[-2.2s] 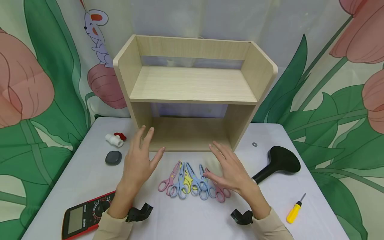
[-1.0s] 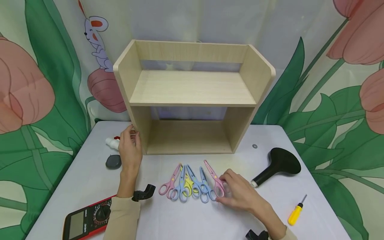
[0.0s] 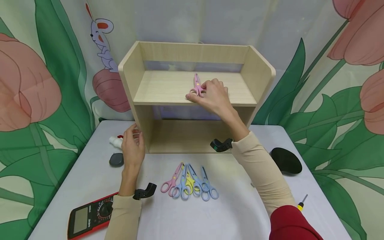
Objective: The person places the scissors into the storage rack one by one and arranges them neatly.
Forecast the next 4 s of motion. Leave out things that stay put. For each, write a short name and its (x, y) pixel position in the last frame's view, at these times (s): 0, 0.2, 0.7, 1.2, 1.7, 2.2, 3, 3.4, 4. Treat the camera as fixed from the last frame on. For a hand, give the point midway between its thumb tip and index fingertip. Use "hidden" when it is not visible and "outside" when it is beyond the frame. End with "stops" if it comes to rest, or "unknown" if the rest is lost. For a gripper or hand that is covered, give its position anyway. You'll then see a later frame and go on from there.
pink scissors: (197, 87) (196, 88) (192, 88) (152, 90) (146, 90) stops
blue scissors: (197, 180) (197, 180) (197, 180) (197, 180) (197, 180) (197, 180) (197, 179) (195, 170) (176, 95)
right hand: (196, 94) (195, 94) (190, 97) (153, 101) (149, 94) (185, 145) (199, 188) (199, 179) (177, 105)

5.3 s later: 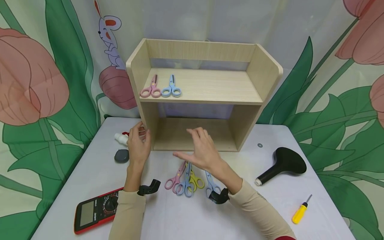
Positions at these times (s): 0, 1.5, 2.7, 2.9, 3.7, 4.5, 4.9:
blue scissors: (186, 181) (186, 146) (191, 89) stops
yellow scissors: (193, 178) (193, 178) (193, 178) (193, 178) (193, 178) (190, 156) (201, 110)
right hand: (183, 143) (189, 159) (191, 93) (193, 106) (193, 182) (193, 167) (204, 122)

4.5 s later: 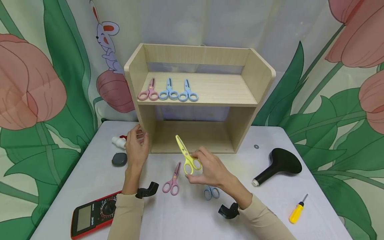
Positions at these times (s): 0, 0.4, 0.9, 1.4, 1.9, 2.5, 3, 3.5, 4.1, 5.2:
yellow scissors: (188, 157) (198, 112) (207, 93) stops
blue scissors: (210, 189) (210, 189) (210, 189) (210, 189) (210, 189) (210, 189) (209, 184) (212, 146) (227, 95) (225, 93)
right hand: (191, 168) (201, 123) (209, 97) (212, 98) (211, 144) (213, 194) (212, 194) (214, 159) (228, 100) (175, 175)

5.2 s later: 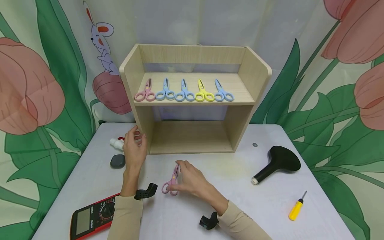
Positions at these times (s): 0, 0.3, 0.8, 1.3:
pink scissors: (173, 180) (174, 178) (179, 173) (179, 171)
right hand: (174, 175) (175, 182) (181, 185) (184, 179)

